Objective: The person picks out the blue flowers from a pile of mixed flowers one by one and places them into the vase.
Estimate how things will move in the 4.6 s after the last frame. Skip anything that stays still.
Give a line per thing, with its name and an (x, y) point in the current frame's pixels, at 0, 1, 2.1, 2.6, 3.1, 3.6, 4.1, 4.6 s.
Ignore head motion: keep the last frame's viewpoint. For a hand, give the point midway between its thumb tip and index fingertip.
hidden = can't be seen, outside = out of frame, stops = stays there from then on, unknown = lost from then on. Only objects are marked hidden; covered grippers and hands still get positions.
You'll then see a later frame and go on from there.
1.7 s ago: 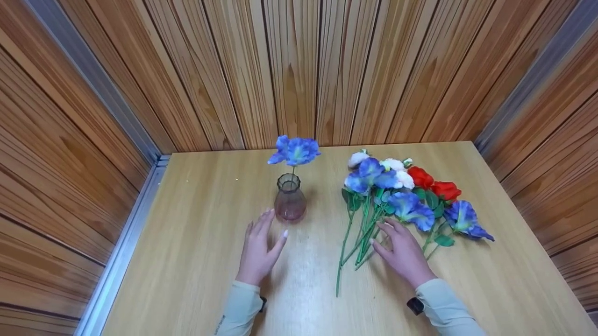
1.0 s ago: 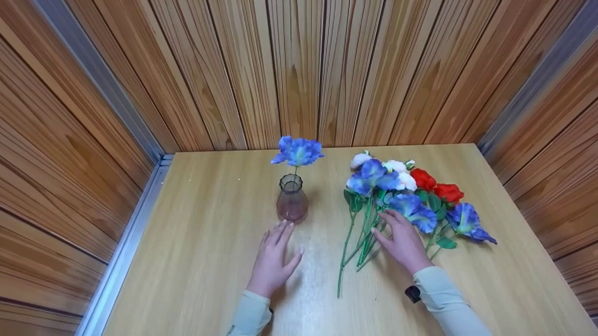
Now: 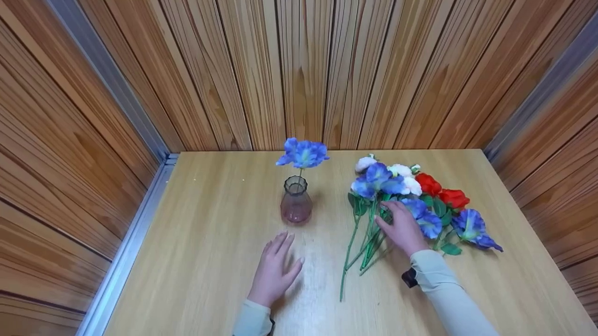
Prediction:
right hand: (381, 210) (378, 201) (378, 198) (376, 197) (378, 197) (382, 197) (384, 195) (385, 193)

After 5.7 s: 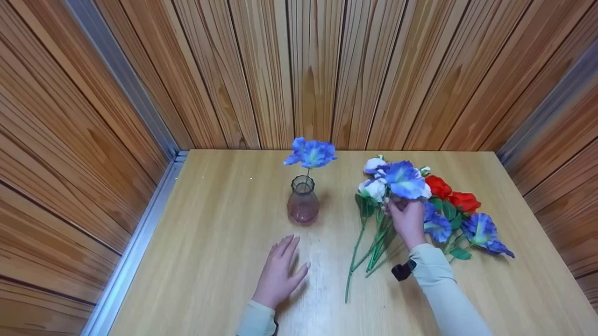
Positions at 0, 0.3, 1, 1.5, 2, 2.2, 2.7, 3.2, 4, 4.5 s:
blue artificial iris flower: (399, 180) (399, 181) (397, 183) (393, 184) (392, 186) (390, 187) (387, 189) (384, 192) (378, 196) (375, 199)
left hand: (307, 251) (307, 251) (309, 250) (308, 248) (310, 247) (310, 246) (315, 246) (321, 246) (324, 247) (329, 247)
right hand: (391, 200) (392, 200) (393, 201) (391, 202) (390, 202) (389, 202) (386, 204) (383, 205) (377, 209) (376, 211)

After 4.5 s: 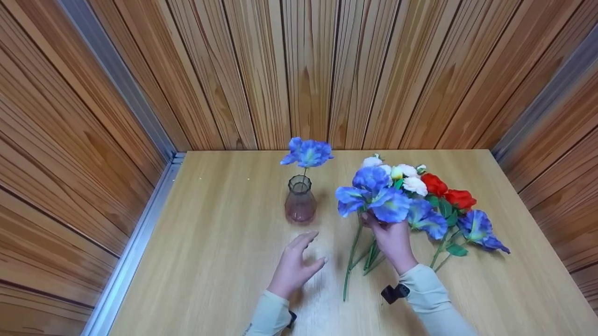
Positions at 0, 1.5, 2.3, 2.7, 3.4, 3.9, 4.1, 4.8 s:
blue artificial iris flower: (371, 197) (358, 205) (352, 208) (350, 208) stops
left hand: (326, 245) (340, 245) (346, 245) stops
right hand: (372, 209) (360, 217) (353, 219) (352, 220) stops

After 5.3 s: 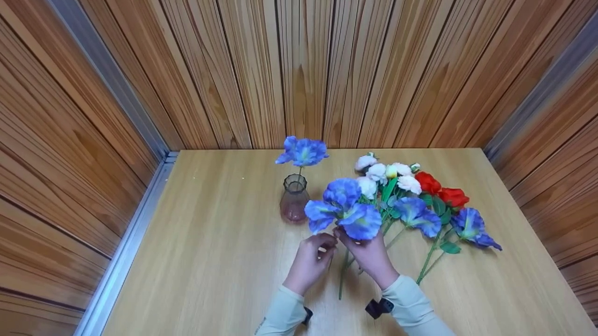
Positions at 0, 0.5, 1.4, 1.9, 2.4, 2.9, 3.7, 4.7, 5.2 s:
blue artificial iris flower: (342, 210) (340, 209) (333, 206) (331, 203) (326, 198) (312, 191) (289, 169) (285, 142) (275, 138)
left hand: (341, 247) (340, 246) (335, 244) (331, 240) (330, 237) (321, 231) (305, 207) (297, 178) (292, 169)
right hand: (345, 224) (345, 230) (346, 235) (354, 239) (362, 238) (370, 240) (379, 241) stops

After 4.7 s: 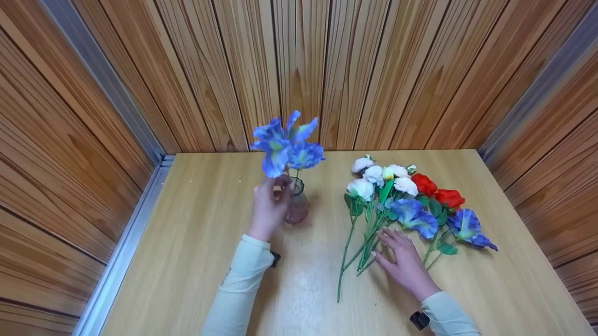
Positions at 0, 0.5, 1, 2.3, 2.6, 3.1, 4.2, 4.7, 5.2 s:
blue artificial iris flower: (282, 145) (272, 141) (271, 134) (269, 140) (267, 144) (266, 146) (270, 155) (275, 162) (273, 167)
left hand: (294, 181) (289, 172) (287, 164) (285, 164) (284, 168) (283, 168) (284, 178) stops

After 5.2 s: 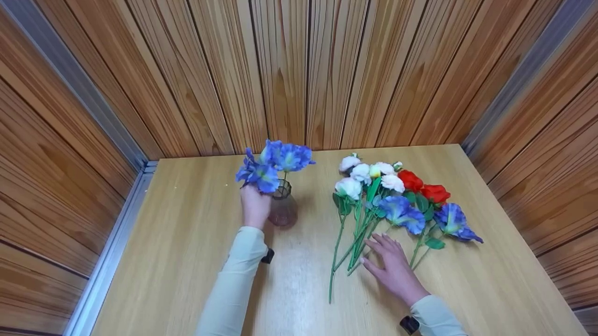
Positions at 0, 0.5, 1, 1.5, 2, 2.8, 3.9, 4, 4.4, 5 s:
left hand: (272, 185) (269, 186) (273, 191) (280, 197) (282, 208) (296, 240) (302, 248) stops

